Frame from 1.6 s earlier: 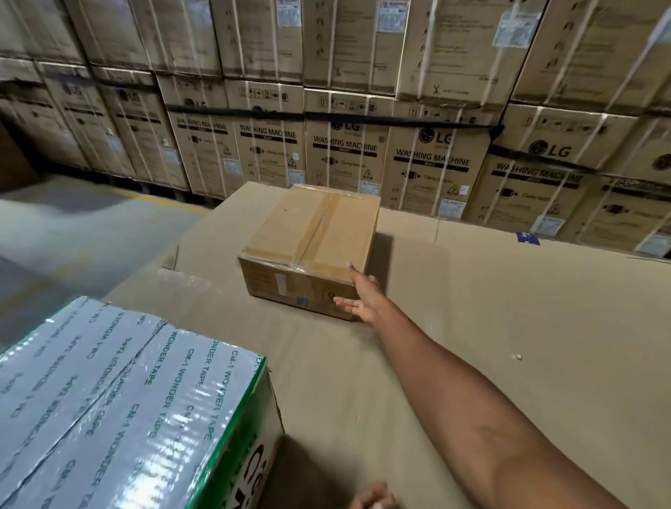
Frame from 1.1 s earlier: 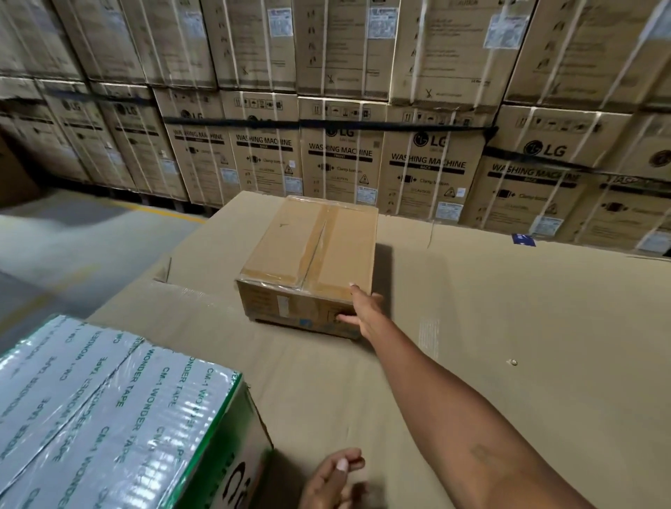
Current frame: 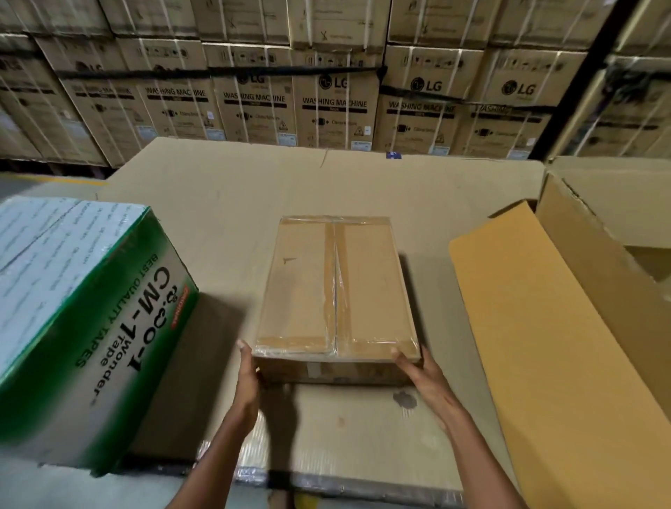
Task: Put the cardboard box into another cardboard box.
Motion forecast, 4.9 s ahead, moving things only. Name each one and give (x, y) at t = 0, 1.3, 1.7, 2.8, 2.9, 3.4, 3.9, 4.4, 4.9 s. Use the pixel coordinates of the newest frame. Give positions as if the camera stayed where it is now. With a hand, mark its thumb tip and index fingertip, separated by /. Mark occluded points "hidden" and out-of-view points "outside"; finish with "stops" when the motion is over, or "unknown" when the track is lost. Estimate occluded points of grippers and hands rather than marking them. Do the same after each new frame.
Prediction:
brown taped cardboard box: (335, 298) (351, 295) (354, 331) (349, 363) (349, 362) (346, 363) (337, 373) (320, 362) (345, 363)
left hand: (242, 336)/(271, 343) (268, 346)/(234, 295) (270, 311)/(244, 275) (304, 379)/(280, 356) (313, 387)/(281, 341) (344, 441)/(348, 371) (251, 370)/(280, 332) (214, 347)/(237, 320) (219, 365)/(226, 333)
right hand: (391, 350)/(402, 343) (439, 345)/(461, 311) (435, 331)/(468, 301) (404, 378)/(431, 366) (405, 381)/(437, 364) (385, 385)/(400, 358) (327, 380)/(322, 359) (356, 383)/(333, 354) (487, 374)/(489, 352)

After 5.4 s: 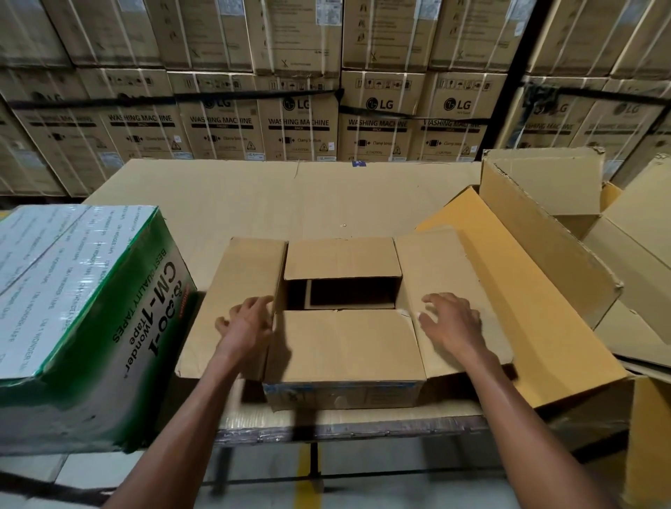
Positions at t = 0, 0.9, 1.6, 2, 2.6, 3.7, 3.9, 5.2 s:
brown taped cardboard box: (344, 315) (343, 319) (342, 327) (345, 341) (343, 343) (344, 319) (345, 321) (344, 342)
left hand: (269, 327)/(271, 298) (305, 341)/(312, 316) (312, 399)/(316, 377) (322, 355)/(334, 342) (322, 290)/(315, 253) (316, 260)/(312, 234) (304, 268)/(299, 253) (251, 293)/(270, 278)
right hand: (419, 314)/(424, 299) (391, 358)/(375, 333) (367, 401)/(357, 383) (346, 392)/(346, 370) (355, 300)/(362, 260) (360, 260)/(361, 232) (369, 267)/(369, 244) (444, 298)/(423, 278)

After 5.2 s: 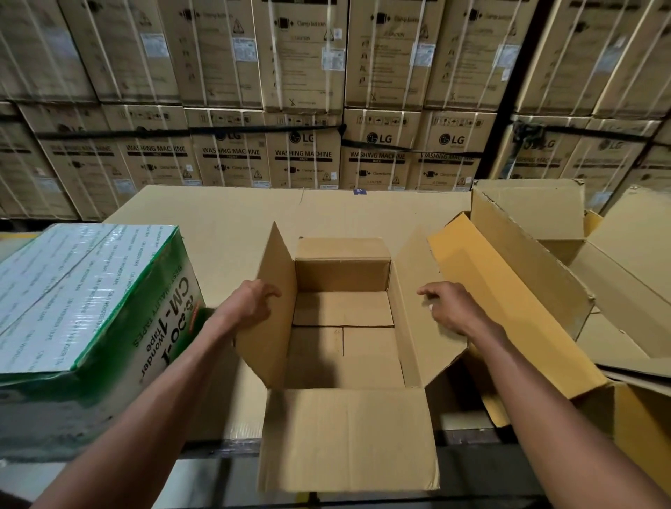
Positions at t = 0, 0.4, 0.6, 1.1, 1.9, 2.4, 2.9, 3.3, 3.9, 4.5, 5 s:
brown taped cardboard box: (346, 352) (347, 360) (345, 349) (393, 273) outside outside outside outside (641, 299) (647, 301) (660, 301)
left hand: (261, 305)/(278, 292) (248, 305)/(262, 282) (239, 280)/(255, 256) (228, 156)/(256, 129) outside outside outside (607, 215)/(605, 199) (559, 266)/(553, 246) (556, 269)/(559, 245) (583, 281)/(577, 269)
right hand: (439, 311)/(419, 293) (457, 311)/(436, 287) (464, 293)/(447, 265) (557, 176)/(541, 132) outside outside outside outside outside outside outside

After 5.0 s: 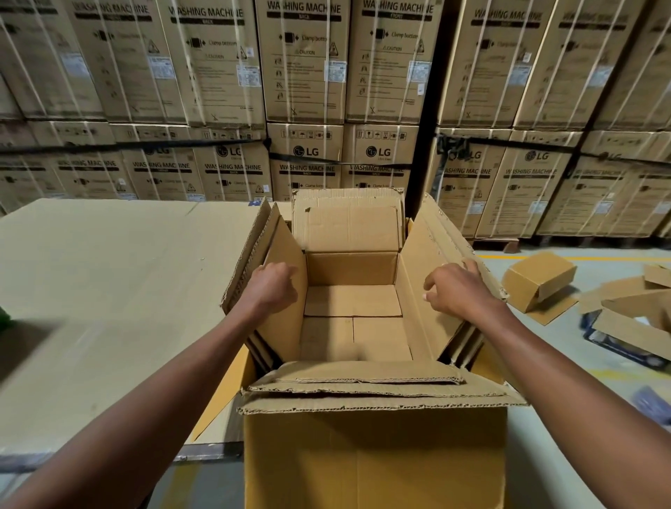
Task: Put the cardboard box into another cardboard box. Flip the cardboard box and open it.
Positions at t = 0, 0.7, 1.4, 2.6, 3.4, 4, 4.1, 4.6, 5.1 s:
brown taped cardboard box: (354, 310) (350, 281) stops
green and white CM-1 tape carton: (4, 319) (4, 319) (4, 319) outside outside outside outside outside outside
left hand: (282, 289)/(295, 277) (200, 363)/(206, 336) outside outside outside outside outside outside outside
right hand: (426, 292)/(428, 286) (333, 317)/(334, 283) outside outside outside outside outside outside (4, 369)/(46, 382)

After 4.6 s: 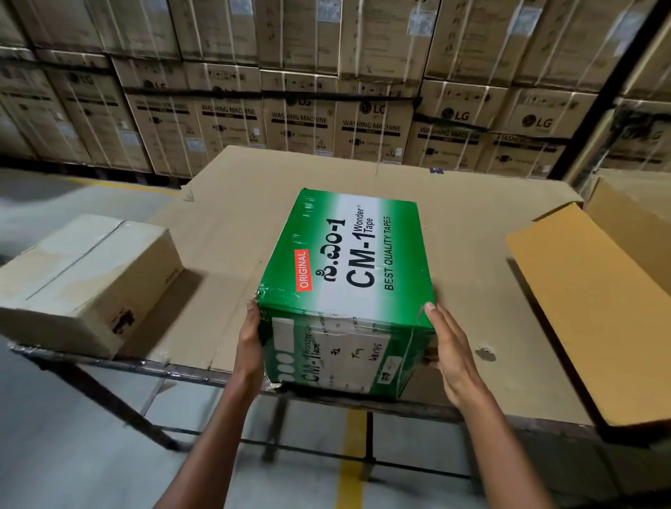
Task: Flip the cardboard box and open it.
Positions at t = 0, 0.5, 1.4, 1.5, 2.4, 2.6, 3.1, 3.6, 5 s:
green and white CM-1 tape carton: (346, 292) (363, 278) (406, 297) stops
left hand: (256, 303)/(287, 301) (370, 292)/(360, 247) (396, 279)/(392, 268) (375, 272)/(379, 262) (344, 281)/(363, 265) (338, 270)/(345, 253) (352, 270)/(351, 253) (408, 277)/(395, 286) (395, 337)/(386, 333)
right hand: (429, 300)/(424, 289) (468, 331)/(449, 343) (477, 255)/(463, 252) (424, 279)/(409, 280) (589, 269)/(578, 248) (526, 306)/(526, 300) (516, 285)/(518, 278) (441, 272)/(447, 284) (441, 354)/(447, 339)

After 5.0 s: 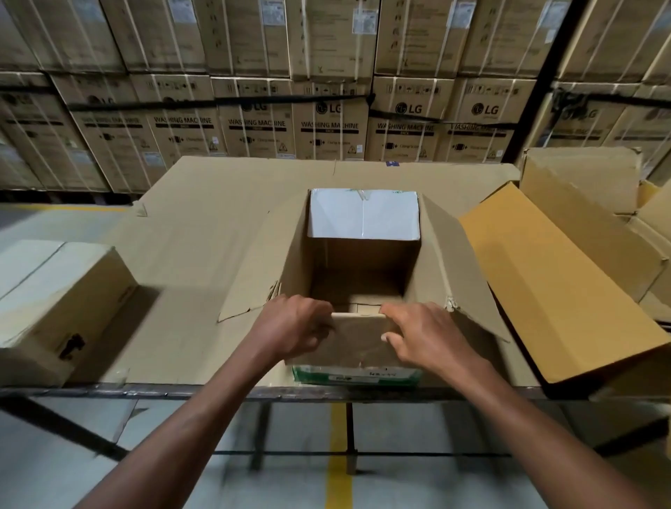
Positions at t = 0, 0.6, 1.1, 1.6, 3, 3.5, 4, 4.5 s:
green and white CM-1 tape carton: (362, 289) (368, 292) (361, 284) (360, 292) (363, 291) (357, 281) (361, 284) (381, 286)
left hand: (334, 324)/(325, 322) (348, 262)/(338, 270) (311, 246)/(310, 245) (305, 245)/(308, 239) (240, 260)/(253, 252) (254, 204)/(268, 196) (249, 209)/(270, 188) (242, 203)/(267, 166)
right hand: (377, 335)/(382, 320) (361, 276)/(378, 280) (370, 232)/(371, 193) (366, 209)/(368, 187) (487, 277)/(480, 260) (470, 217)/(457, 197) (468, 231)/(456, 202) (510, 208)/(495, 173)

